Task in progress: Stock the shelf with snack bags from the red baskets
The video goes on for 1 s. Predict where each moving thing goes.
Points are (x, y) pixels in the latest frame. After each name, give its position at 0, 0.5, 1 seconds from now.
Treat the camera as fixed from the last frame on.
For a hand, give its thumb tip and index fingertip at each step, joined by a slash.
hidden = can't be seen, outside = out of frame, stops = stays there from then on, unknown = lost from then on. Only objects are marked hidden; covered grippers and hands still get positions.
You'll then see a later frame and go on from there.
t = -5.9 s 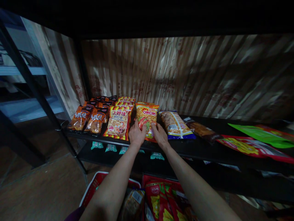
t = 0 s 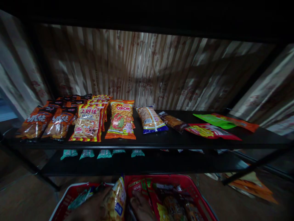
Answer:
blue-edged yellow snack bag: hidden (122, 211) (123, 203)
right hand: (130, 199)/(129, 194) (136, 185)/(133, 185) (132, 185)/(127, 186)

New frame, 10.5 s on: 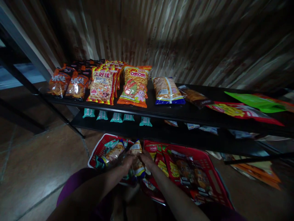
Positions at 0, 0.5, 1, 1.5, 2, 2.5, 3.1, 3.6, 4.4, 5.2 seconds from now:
blue-edged yellow snack bag: (136, 158) (141, 164) (148, 155) (152, 156) (150, 155) (154, 153) (150, 150) (145, 143) (155, 155) (161, 147)
left hand: (136, 157)/(134, 151) (138, 160)/(139, 157) (141, 145)/(143, 146) (149, 152)/(146, 146) (147, 151)/(144, 143) (145, 145)/(144, 141) (143, 143)/(145, 142) (138, 136)/(143, 137) (152, 147)/(150, 143) (145, 143)/(147, 144)

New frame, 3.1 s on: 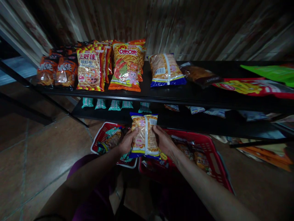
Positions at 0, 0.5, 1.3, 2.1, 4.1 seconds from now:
blue-edged yellow snack bag: (145, 136) (141, 129) (150, 140) (158, 132) (150, 130)
left hand: (139, 128)/(141, 128) (133, 122)/(140, 123) (147, 133)/(146, 129) (141, 129)/(143, 130) unknown
right hand: (153, 127)/(151, 126) (154, 133)/(154, 131) (160, 126)/(156, 127) (172, 131)/(168, 126) (165, 130)/(160, 128)

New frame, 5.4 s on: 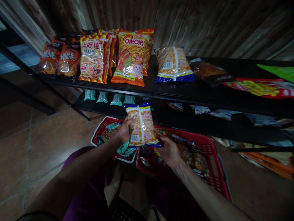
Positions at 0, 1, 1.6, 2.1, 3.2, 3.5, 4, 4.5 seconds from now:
blue-edged yellow snack bag: (141, 125) (151, 136) (146, 134) (152, 128) (154, 128) (153, 126) (151, 125) (148, 123)
left hand: (136, 122)/(135, 116) (142, 120)/(147, 122) (137, 119)/(141, 121) (142, 120)/(147, 119) (150, 133)/(149, 124) (149, 133)/(147, 122) (146, 131)/(146, 124) (143, 128)/(145, 122)
right hand: (159, 139)/(158, 133) (161, 128)/(160, 124) (154, 135)/(155, 128) (158, 133)/(157, 127) (160, 132)/(160, 124) (161, 129)/(161, 123) (162, 132)/(162, 123) (164, 131)/(163, 125)

